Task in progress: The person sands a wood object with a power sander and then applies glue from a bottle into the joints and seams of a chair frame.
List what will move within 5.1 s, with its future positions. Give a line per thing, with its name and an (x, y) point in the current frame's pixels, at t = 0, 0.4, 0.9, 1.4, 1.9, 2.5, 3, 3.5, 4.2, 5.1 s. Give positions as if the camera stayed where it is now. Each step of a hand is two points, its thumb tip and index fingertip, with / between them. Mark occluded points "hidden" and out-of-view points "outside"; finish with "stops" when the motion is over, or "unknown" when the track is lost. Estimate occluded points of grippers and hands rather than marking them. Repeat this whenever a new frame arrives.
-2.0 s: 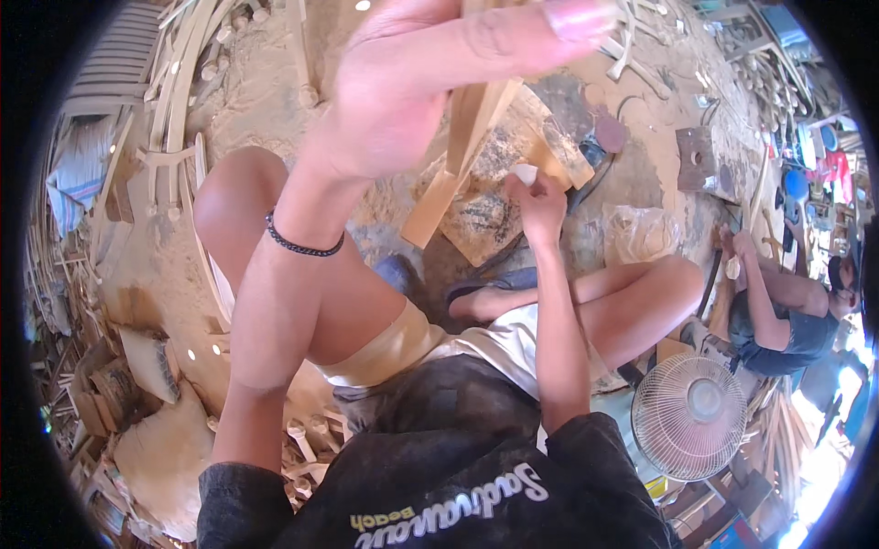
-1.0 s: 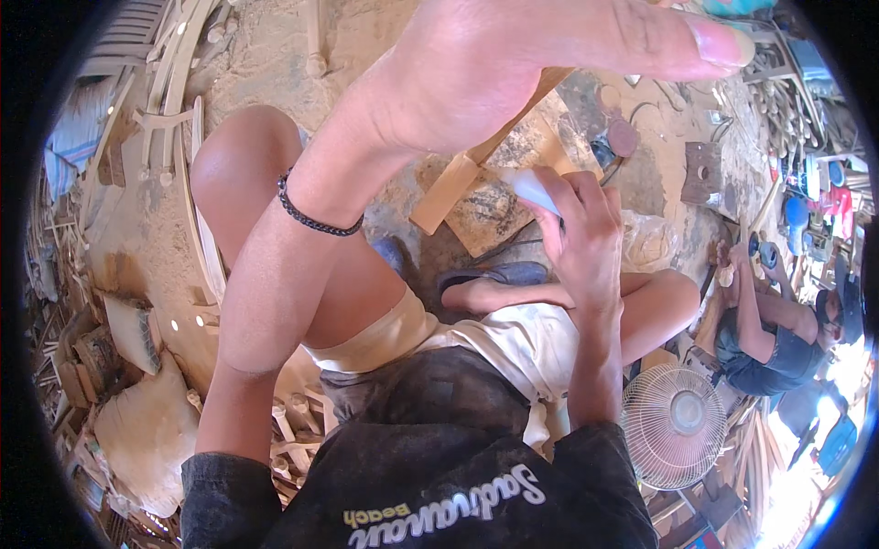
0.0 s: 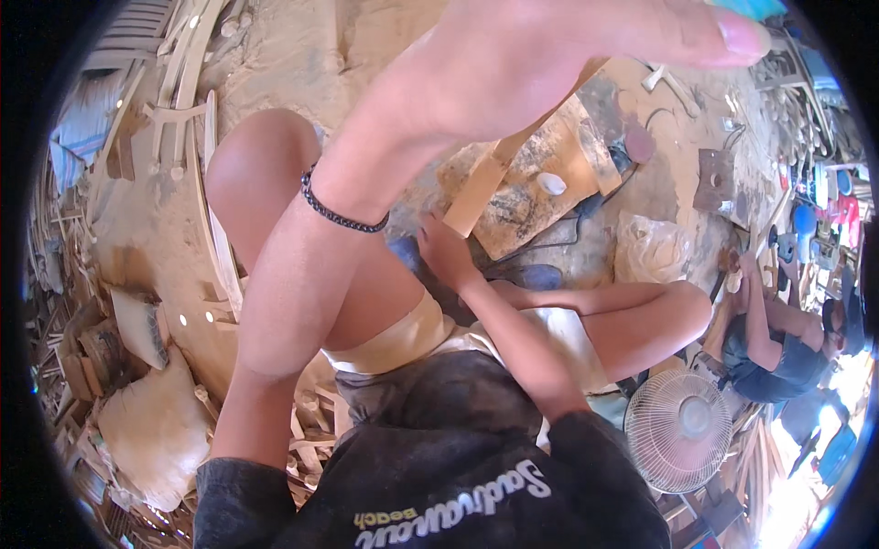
wooden sword: (529, 130) outside outside (652, 3) outside (434, 54) (469, 101) (371, 23) outside outside
right hand: (422, 231)/(421, 218) (409, 220)/(409, 219) (537, 193)/(557, 166) (540, 219)/(551, 154) (541, 228)/(532, 180) (492, 266)/(504, 243) (482, 213)/(461, 256) (410, 214)/(416, 202) (418, 210)/(419, 208) (409, 186)/(423, 111)

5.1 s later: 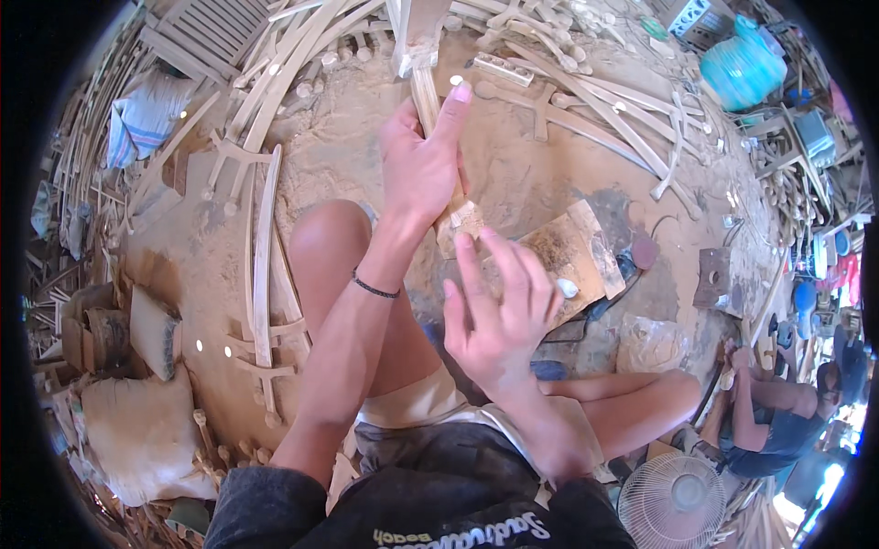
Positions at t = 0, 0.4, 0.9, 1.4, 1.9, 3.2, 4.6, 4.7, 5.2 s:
wooden sword: (419, 48) (427, 47) (425, 54) (462, 58) (466, 51) (454, 102) (484, 209) (484, 206) (481, 191)
white glue bottle: (566, 288) (566, 288) (566, 288) (566, 288) hidden (552, 299) (554, 306) (556, 310) (559, 318)
left hand: (466, 85)/(466, 118) (471, 85)/(471, 118) (470, 96)/(468, 123) (502, 114)/(496, 128) (509, 121)/(501, 117) (485, 93)/(493, 121) (479, 74)/(494, 118) (472, 75)/(485, 121) (468, 84)/(472, 122)
right hand: (465, 281)/(483, 233) (429, 297)/(453, 245) (442, 280)/(478, 233) (451, 297)/(490, 247) (526, 280)/(547, 212) (529, 302)/(556, 289) (528, 304)/(556, 299) (529, 308)/(556, 303) (536, 316)/(560, 310)

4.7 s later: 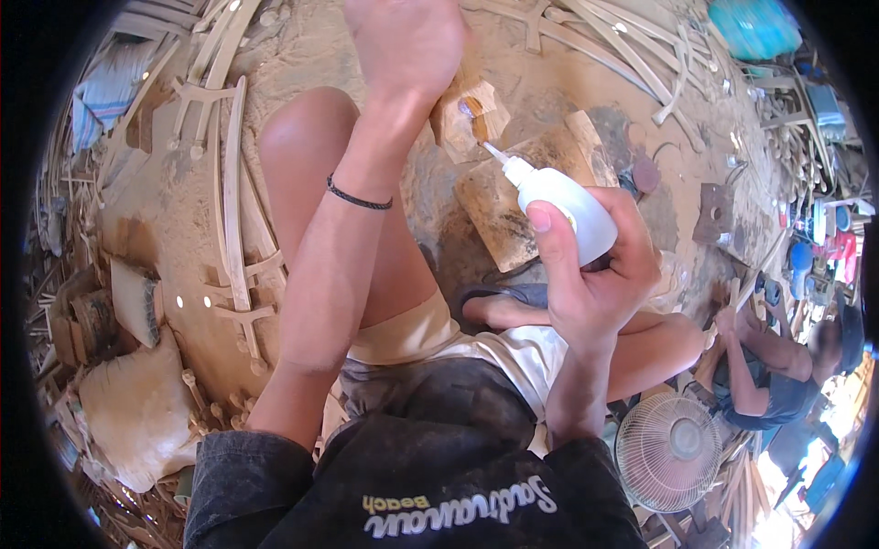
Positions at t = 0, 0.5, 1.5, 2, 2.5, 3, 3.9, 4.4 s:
wooden sword: (467, 85) (463, 69) (460, 57) (444, 43) (423, 40) (363, 48) outside outside
white glue bottle: (564, 213) (569, 224) (583, 213) (581, 229) (571, 183) (557, 186) stops
right hand: (530, 209)/(565, 203) (538, 219)/(570, 213) (548, 205)/(582, 203) (551, 224)/(579, 220) (566, 192)/(576, 184) (482, 197)/(491, 183) (477, 74)/(492, 48) (456, 126)/(475, 62)

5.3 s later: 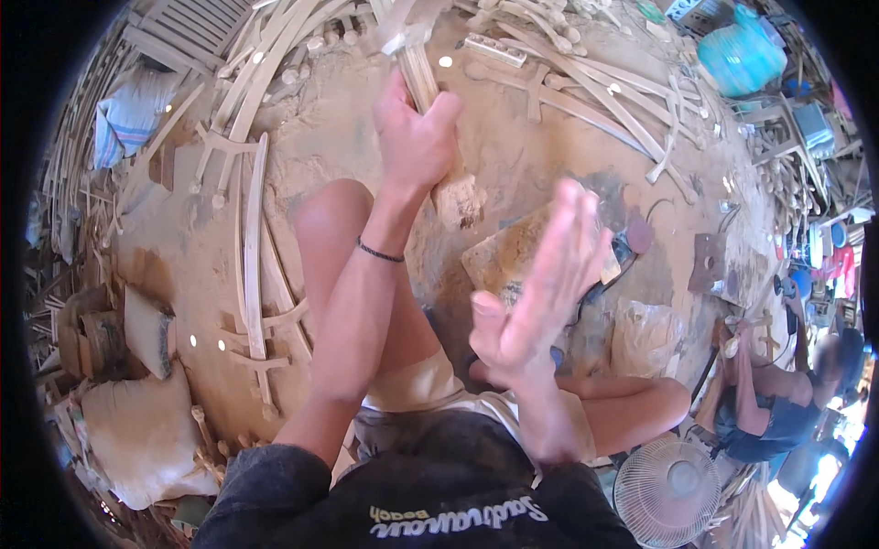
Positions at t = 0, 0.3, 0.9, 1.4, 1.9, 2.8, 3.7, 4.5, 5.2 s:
wooden sword: (407, 34) (399, 38) (374, 96) (373, 83) (397, 75) (428, 53) (395, 44) (417, 74) (445, 93)
white glue bottle: (553, 262) (553, 262) (553, 262) (553, 262) (553, 262) (553, 262) (553, 262) (489, 279) (530, 275)
left hand: (448, 96)/(442, 90) (447, 89)/(437, 88) (407, 119)/(393, 130) (403, 127)/(401, 142) (438, 125)/(429, 121) (465, 108)/(450, 97) (455, 101)/(440, 98) (461, 101)/(440, 66) (477, 118)/(461, 63)
right hand: (445, 275)/(497, 190) (463, 247)/(504, 177) (419, 272)/(421, 253) (418, 287)/(417, 286) (481, 223)/(482, 214) (458, 267)/(486, 213) (534, 292)/(537, 290) (464, 286)/(490, 259) (516, 276)/(535, 264)

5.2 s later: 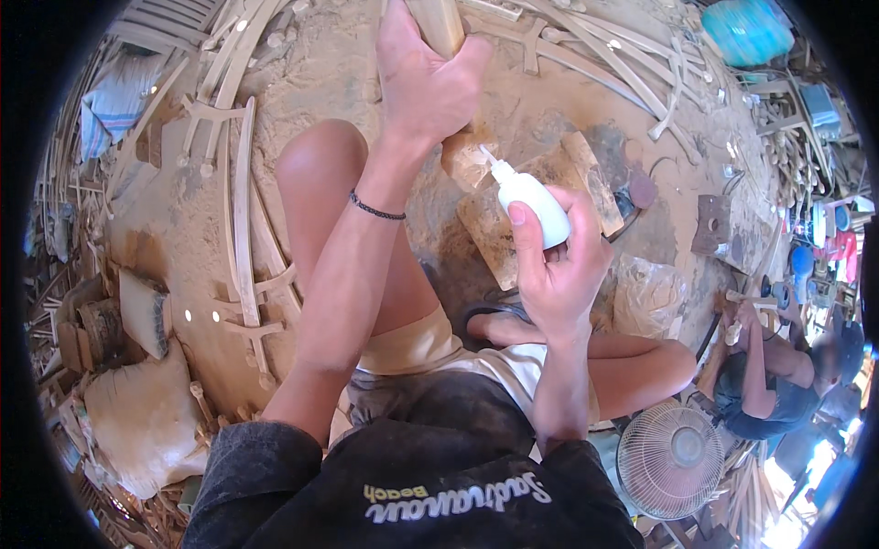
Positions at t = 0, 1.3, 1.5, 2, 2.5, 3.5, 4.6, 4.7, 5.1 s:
wooden sword: (434, 16) (432, 17) (428, 20) (413, 15) (397, 16) (367, 9) (335, 21) (340, 17) (359, 15)
white glue bottle: (532, 207) (539, 209) (544, 217) (550, 220) (550, 235) (566, 212) (561, 219) stops
left hand: (469, 40)/outside (465, 40)/(453, 1) (463, 39)/(454, 9) (453, 32)/(444, 23) (438, 23)/(427, 17) (417, 27)/(407, 28) (384, 38)/(372, 51) (388, 35)/(381, 46) (406, 40)/(392, 41)
right hand: (516, 207)/(537, 196) (515, 203)/(542, 197) (519, 212)/(546, 206) (523, 216)/(552, 209) (524, 228)/(551, 220) (568, 219)/(571, 212) (424, 246)/(426, 238) (429, 247)/(430, 244) (520, 184)/(532, 162)

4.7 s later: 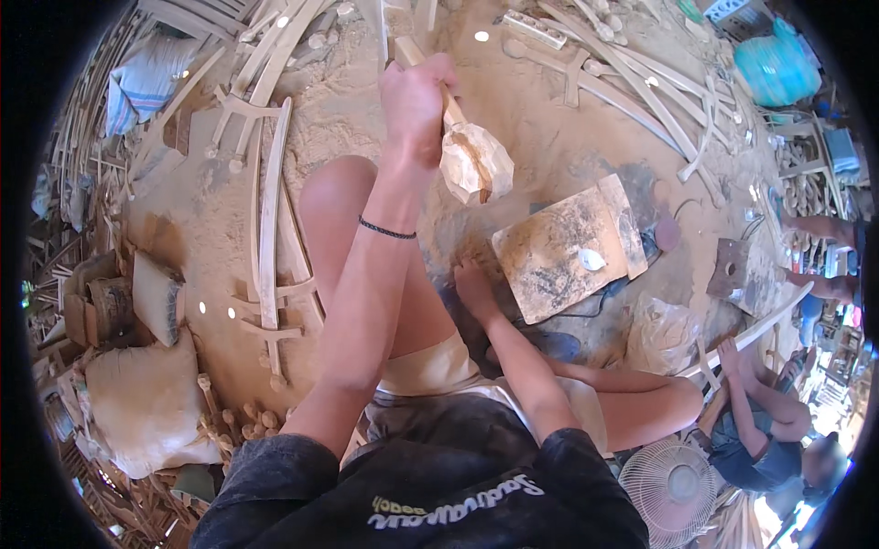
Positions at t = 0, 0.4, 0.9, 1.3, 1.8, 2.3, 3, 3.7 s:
wooden sword: (404, 41) (423, 41) (453, 41) (469, 28) (479, 22) (497, 31) (474, 21) (482, 30)
left hand: (452, 68)/(444, 79) (470, 76)/(454, 74) (492, 84)/(481, 76) (506, 87)/(495, 79) (518, 91)/(508, 85) (531, 102)/(519, 80) (497, 98)/(491, 78) (494, 83)/(481, 96)
right hand: (456, 272)/(457, 268) (571, 245)/(586, 227) (510, 268)/(551, 200) (523, 311)/(570, 217) (545, 302)/(569, 204) (548, 282)/(591, 204) (532, 265)/(593, 205) (567, 313)/(643, 258)

